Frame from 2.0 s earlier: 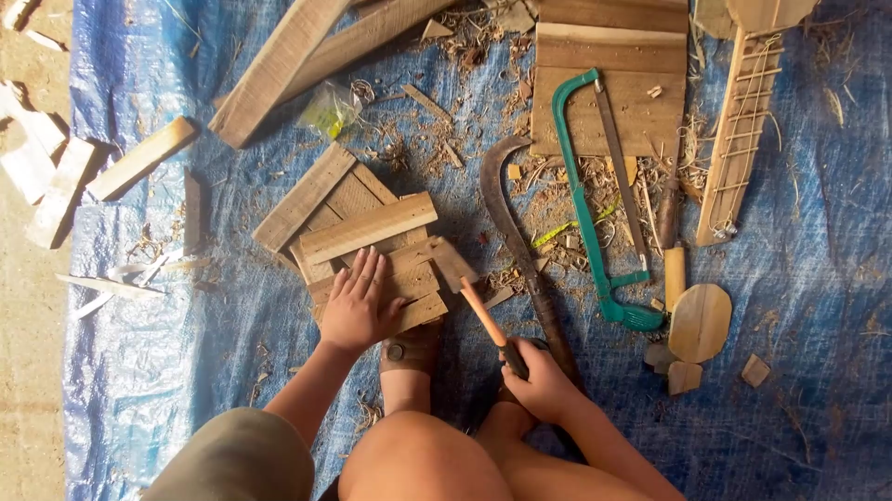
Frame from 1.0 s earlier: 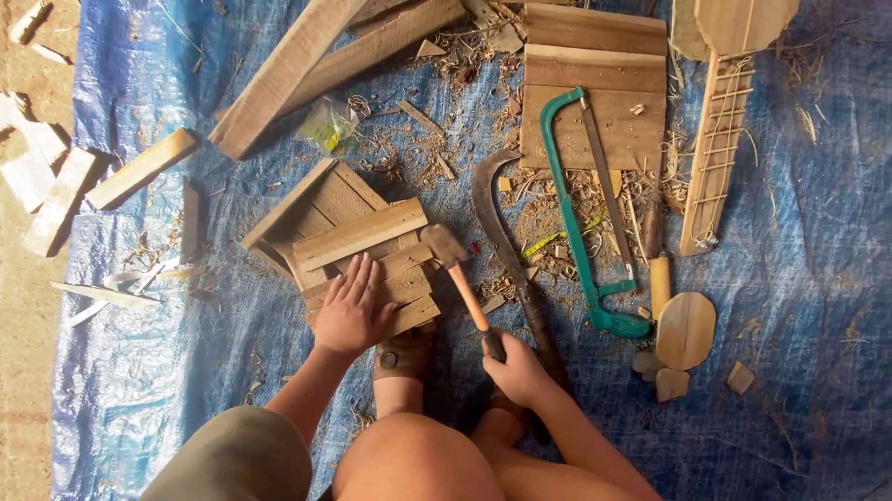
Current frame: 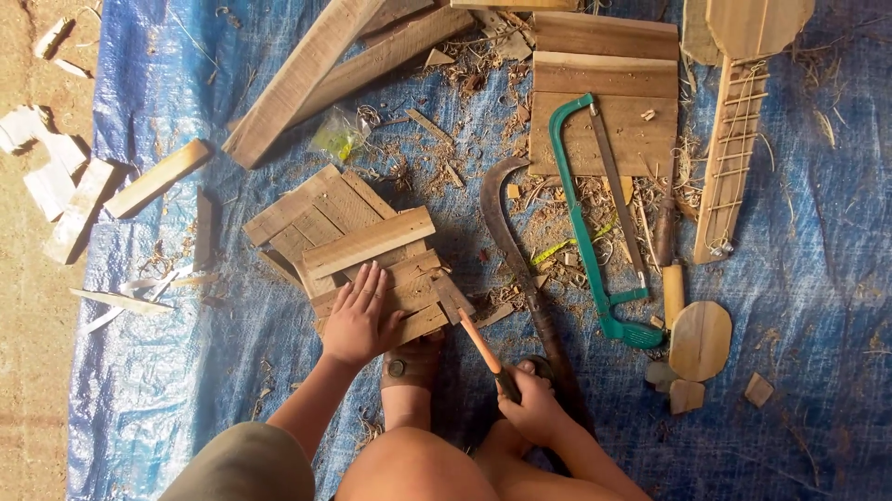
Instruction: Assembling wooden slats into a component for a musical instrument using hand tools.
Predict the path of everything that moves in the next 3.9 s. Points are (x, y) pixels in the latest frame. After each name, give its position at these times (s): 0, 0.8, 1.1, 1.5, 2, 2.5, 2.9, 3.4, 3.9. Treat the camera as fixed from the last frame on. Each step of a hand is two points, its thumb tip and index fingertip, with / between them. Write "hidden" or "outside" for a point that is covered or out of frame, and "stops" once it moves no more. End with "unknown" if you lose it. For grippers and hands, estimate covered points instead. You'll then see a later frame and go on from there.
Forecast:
claw hammer with wooden handle and black grip: (477, 338) (511, 326) (508, 327) (515, 320) stops
pale grey-brown wooden slat: (293, 205) (286, 189) (284, 189) (295, 202) (350, 253) (358, 252) stops
left hand: (403, 313)/(383, 270) (261, 240)/(256, 220) (264, 243)/(252, 231) (251, 235)/(246, 233) (313, 277)/(303, 274) (326, 278)/(298, 269) (310, 276)/(299, 266) (306, 265)/(292, 262) (311, 260)/(302, 267)
right hand: (503, 399)/(496, 387) (524, 395)/(519, 386) (522, 399)/(512, 386) (530, 396)/(518, 382) (528, 402)/(525, 392) (532, 398)/(530, 392) stops

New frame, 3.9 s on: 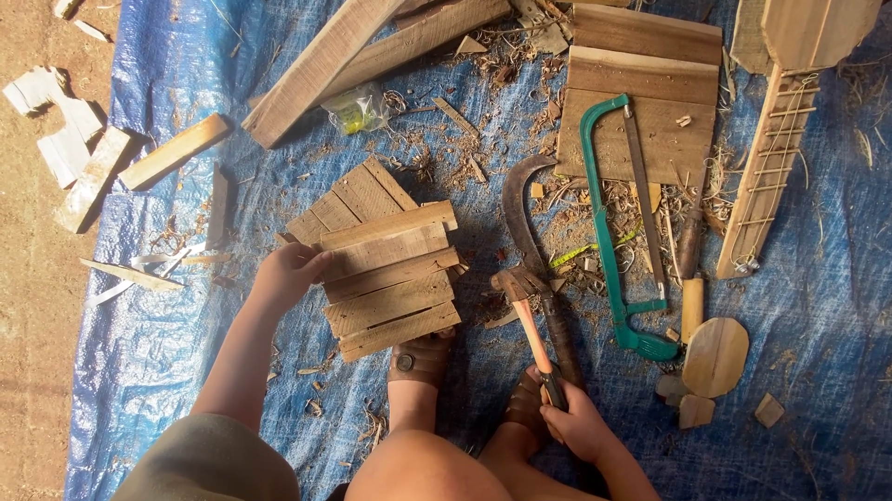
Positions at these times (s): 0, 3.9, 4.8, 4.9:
claw hammer with wooden handle and black grip: (532, 335) (586, 309) stops
left hand: (327, 256)/(317, 263) (511, 192)/(512, 165) (632, 27)/outside (637, 27)/outside
right hand: (544, 413)/(544, 405) outside outside outside

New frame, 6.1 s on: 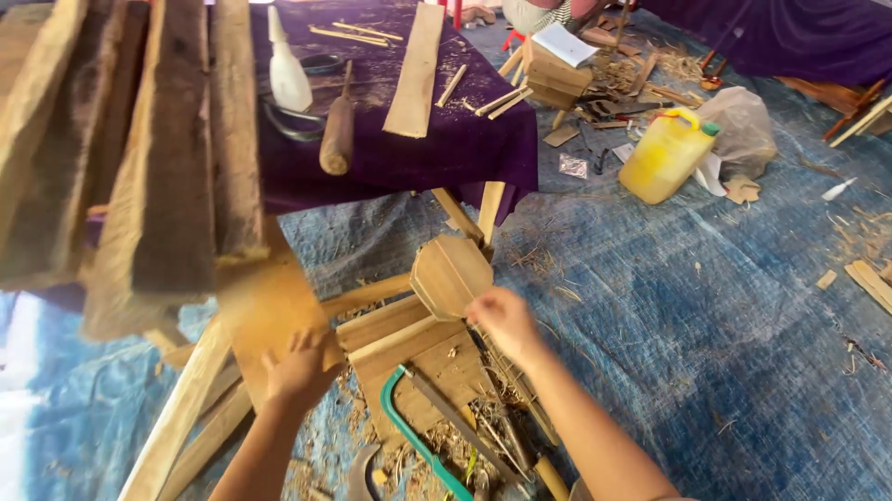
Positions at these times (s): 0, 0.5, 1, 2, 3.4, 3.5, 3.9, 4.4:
left hand: (344, 369)/(328, 330) outside outside outside outside outside outside outside
right hand: (475, 310)/(471, 308) outside outside outside outside stops

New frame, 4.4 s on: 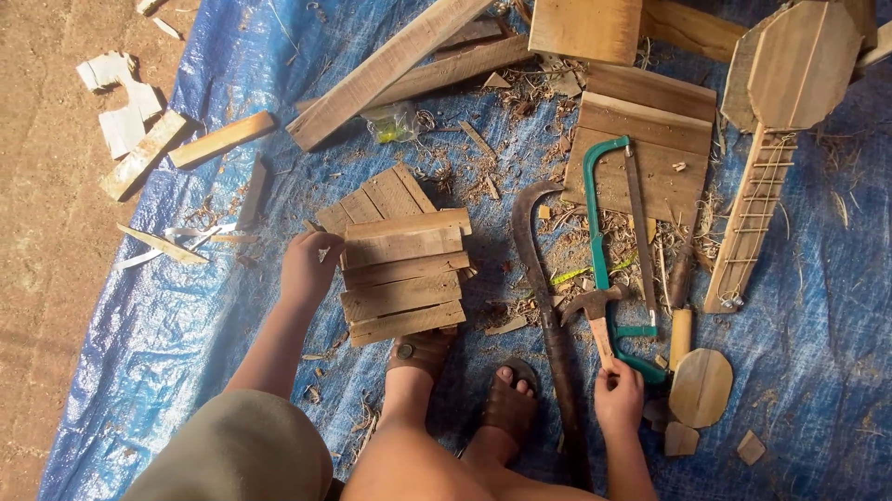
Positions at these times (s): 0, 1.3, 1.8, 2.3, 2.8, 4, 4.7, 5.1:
pale grey-brown wooden slat: (401, 248) (418, 257) (422, 258) (407, 251) (411, 252) (423, 251) (280, 261) (299, 276)
left hand: (340, 250)/(340, 244) (383, 298)/(382, 295) (384, 296)/(380, 289) (354, 277)/(353, 266) (349, 269)/(342, 265) (406, 270)/(408, 234) (295, 284)/(275, 283) (282, 259)/(266, 246)
right hand: (602, 374)/(612, 364) (599, 378)/(612, 365) (600, 378)/(612, 365) (598, 380)/(612, 366) (597, 380)/(610, 366) (494, 380)/(491, 387) (515, 383)/(512, 388) (545, 383)/(543, 391)

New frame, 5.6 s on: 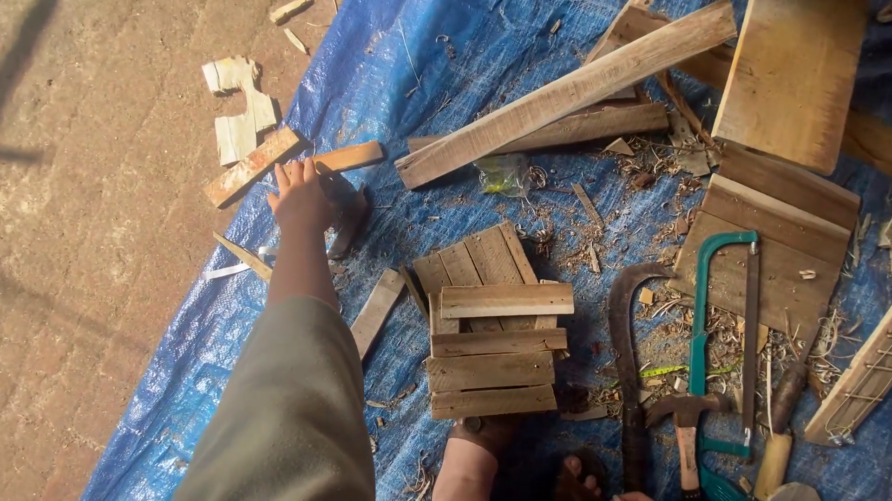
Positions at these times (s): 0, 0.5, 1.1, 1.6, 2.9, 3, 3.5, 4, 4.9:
orange-tan wooden slat: (339, 160) (340, 184) (490, 342) (496, 335) (494, 335) (493, 339) (503, 343) (470, 319) (541, 348)
left hand: (336, 202)/(308, 159) (321, 192)/(308, 189) (453, 352)/(460, 323) (455, 345)/(461, 325) (452, 326)/(450, 321) (451, 330)/(450, 324) (452, 351)/(463, 331) (420, 323)/(414, 309) (471, 372)/(483, 334)

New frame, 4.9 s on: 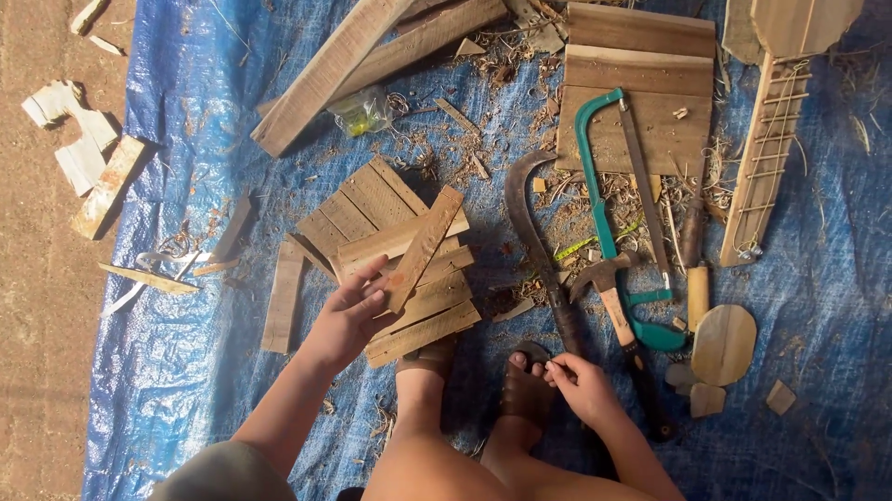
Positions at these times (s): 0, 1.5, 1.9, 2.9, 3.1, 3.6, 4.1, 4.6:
orange-tan wooden slat: (422, 248) (414, 255) (407, 273) (373, 228) (289, 241) (195, 316) (439, 297) (498, 340)
partly assembled slatted wooden panel: (408, 285) (408, 285) (408, 285) (399, 284) (333, 294) (257, 322) (295, 324) (295, 324)
left hand: (380, 296)/(385, 259) (378, 305)/(379, 269) (403, 302)/(379, 269) (359, 266)/(351, 234) (290, 288)/(270, 264) (228, 340)/(199, 348) (471, 335)/(457, 345) (521, 378)/(526, 371)
right hand: (551, 371)/(547, 372) (552, 372)/(546, 376) (553, 373)/(547, 374) (561, 375)/(553, 382) (556, 379)/(553, 380) (549, 379)/(544, 381) (525, 369)/(519, 373) (522, 370)/(522, 375)

